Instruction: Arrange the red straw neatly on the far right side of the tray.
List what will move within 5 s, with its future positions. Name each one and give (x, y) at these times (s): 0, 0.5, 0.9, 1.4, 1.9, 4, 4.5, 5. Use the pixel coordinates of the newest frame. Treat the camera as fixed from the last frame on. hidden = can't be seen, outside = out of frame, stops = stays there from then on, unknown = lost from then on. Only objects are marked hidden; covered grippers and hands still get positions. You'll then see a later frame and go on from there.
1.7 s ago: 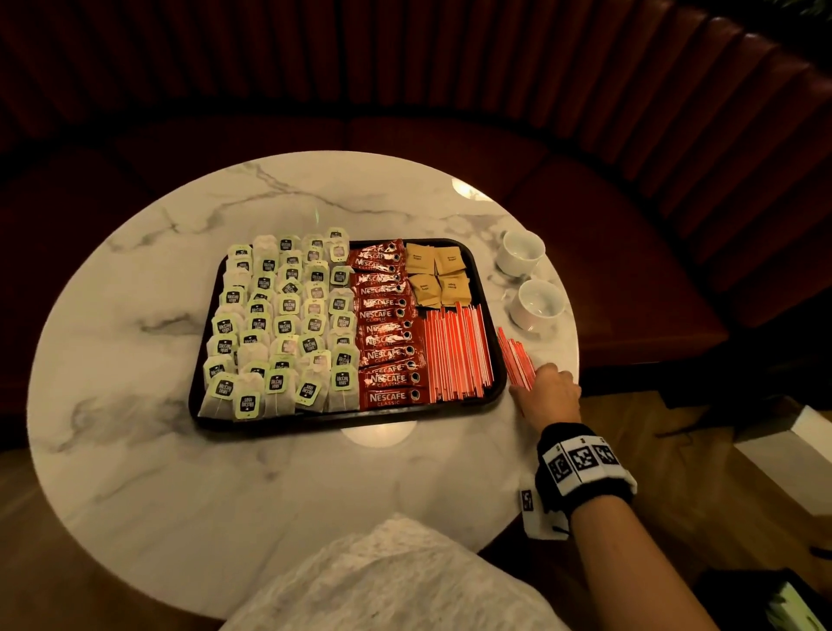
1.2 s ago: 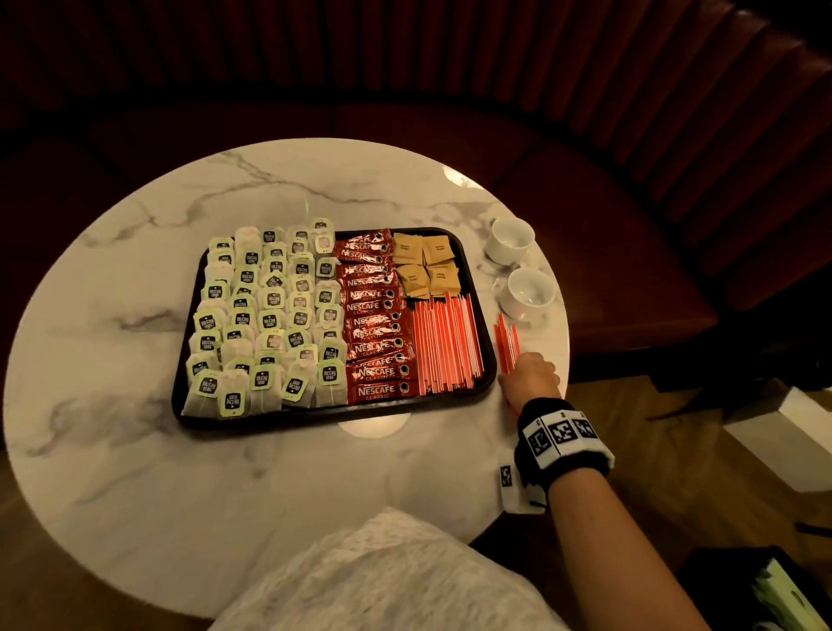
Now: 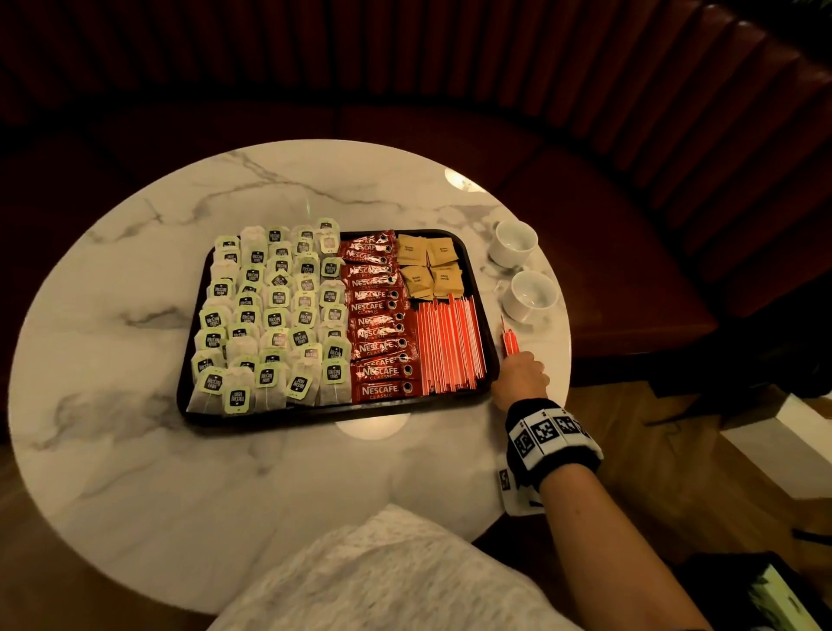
bundle of red straws: hidden hidden hidden (320, 286) (288, 331) hidden hidden (454, 345)

